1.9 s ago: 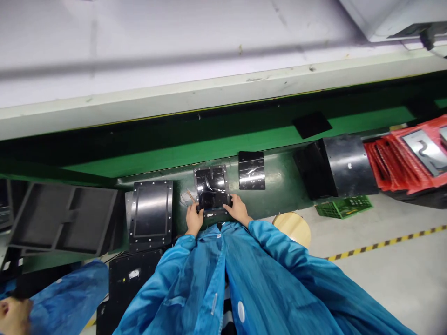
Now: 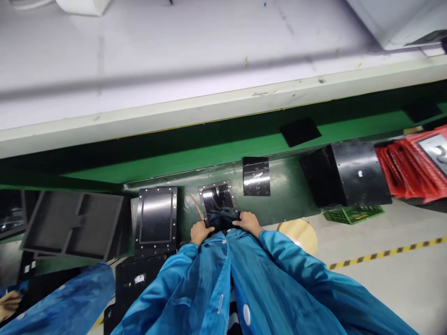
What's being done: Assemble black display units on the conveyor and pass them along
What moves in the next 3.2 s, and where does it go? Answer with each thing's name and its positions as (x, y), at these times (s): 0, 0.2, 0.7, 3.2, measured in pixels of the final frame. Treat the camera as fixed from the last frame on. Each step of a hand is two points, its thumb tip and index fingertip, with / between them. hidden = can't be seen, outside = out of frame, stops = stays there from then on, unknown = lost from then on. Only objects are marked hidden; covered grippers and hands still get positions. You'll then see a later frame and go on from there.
black back cover with white labels: (156, 217) (156, 217) (156, 217) (214, 209)
left hand: (212, 228)/(206, 226) (205, 195)/(198, 190) (207, 189)/(201, 187) unknown
right hand: (234, 221)/(239, 218) (226, 190)/(230, 181) (225, 185)/(228, 181) (231, 199)/(235, 205)

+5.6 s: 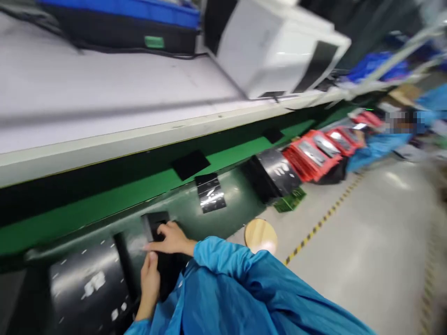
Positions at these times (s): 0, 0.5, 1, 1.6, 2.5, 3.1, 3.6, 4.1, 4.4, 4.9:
plain black back cover: (154, 251) (134, 264) (111, 276) (80, 293) stops
black slotted frame: (166, 256) (154, 251) (160, 245) (181, 225) (176, 221) stops
glossy black film sheet: (190, 165) (190, 165) (190, 165) (190, 165) (173, 157) (173, 225) (173, 231) (174, 228) (173, 226) (178, 225)
left hand: (151, 253)/(154, 248) (123, 267)/(135, 271) unknown
right hand: (143, 251)/(157, 239) (133, 251)/(145, 242) (147, 244)/(155, 233) (192, 213)/(190, 210) (199, 217)/(191, 215) (181, 223)/(183, 227) (179, 217)/(183, 216) (180, 217)/(182, 212) (185, 222)/(189, 209) (200, 239)/(205, 235)

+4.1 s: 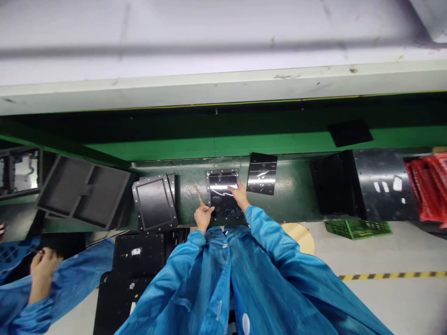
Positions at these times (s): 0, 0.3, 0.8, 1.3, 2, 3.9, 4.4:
plain black back cover: (154, 203) (154, 203) (154, 203) (154, 203) (154, 203) (213, 192) (221, 196)
left hand: (212, 208)/(210, 211) (211, 207)/(207, 209) (214, 216)/(208, 216) (214, 216)/(209, 218) (212, 175)/(209, 173) (207, 197)/(204, 193) (211, 201)/(210, 202)
right hand: (228, 187)/(230, 184) (231, 194)/(238, 184) (237, 215)/(242, 214) (238, 215)/(243, 214) (234, 174)/(236, 171) (236, 193)/(232, 200) (240, 200)/(238, 201)

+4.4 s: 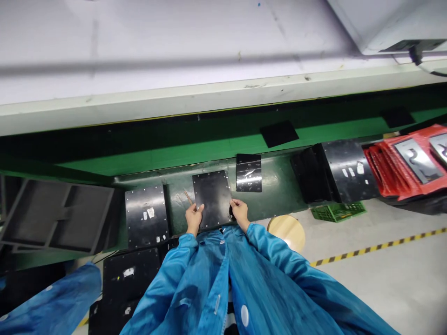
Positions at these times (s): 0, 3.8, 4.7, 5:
plain black back cover: (213, 199) (356, 169) stops
black back cover with small stickers: (147, 216) (168, 218) (163, 220) (166, 221)
left hand: (203, 205)/(203, 207) (172, 211)/(176, 204) (155, 222)/(164, 222) (156, 224)/(163, 222)
right hand: (231, 200)/(230, 201) (166, 206)/(176, 201) (156, 214)/(165, 207) (155, 217)/(163, 212)

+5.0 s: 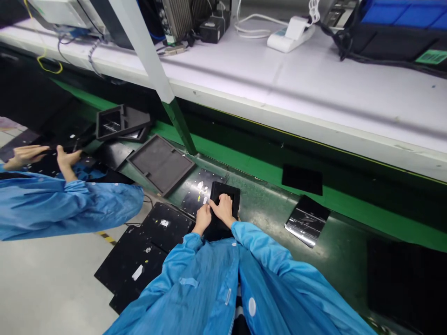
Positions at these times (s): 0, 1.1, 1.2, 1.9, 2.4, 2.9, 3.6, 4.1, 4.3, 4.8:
black back cover with small stickers: (219, 210) (198, 193) stops
black slotted frame: (225, 210) (258, 215) (262, 220) stops
glossy black film sheet: (302, 180) (302, 180) (302, 180) (307, 174) (326, 192) (281, 218) (270, 215) (268, 215) (269, 216) (266, 220)
left hand: (207, 207)/(211, 210) (187, 187)/(188, 188) (195, 184)/(196, 182) (272, 174)/(269, 163) (254, 186)/(250, 187) (247, 222)/(245, 223) (246, 223)/(240, 224) (241, 226)/(239, 227) (243, 220)/(241, 219) (245, 219)/(242, 220)
right hand: (210, 201)/(218, 202) (275, 209)/(271, 213) (278, 211)/(275, 214) (272, 234)/(274, 231) (275, 206)/(264, 207) (267, 213)/(268, 216) (266, 234)/(274, 231) (263, 243)/(270, 242) (268, 231)/(271, 230) (270, 227)/(269, 229)

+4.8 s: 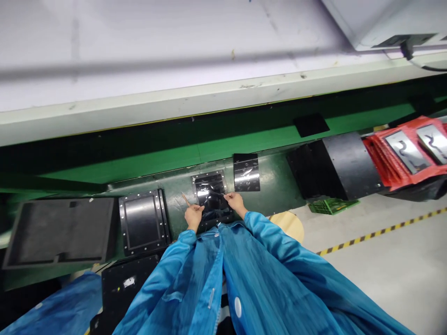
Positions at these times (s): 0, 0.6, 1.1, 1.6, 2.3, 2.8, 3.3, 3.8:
black back cover with small stickers: (142, 222) (142, 222) (142, 222) (142, 222) (142, 222) (145, 214) (143, 216) (191, 205)
left hand: (202, 206)/(200, 209) (205, 219)/(200, 221) (206, 222)/(201, 224) (197, 212)/(194, 211) (199, 184)/(194, 184) (163, 210)/(137, 213) (136, 234)/(127, 235) (180, 212)/(178, 211)
right hand: (225, 196)/(226, 197) (227, 214)/(233, 212) (228, 215)/(233, 213) (227, 201)/(230, 197) (218, 181)/(220, 177) (221, 189)/(222, 187) (165, 223)/(170, 219) (198, 200)/(199, 204)

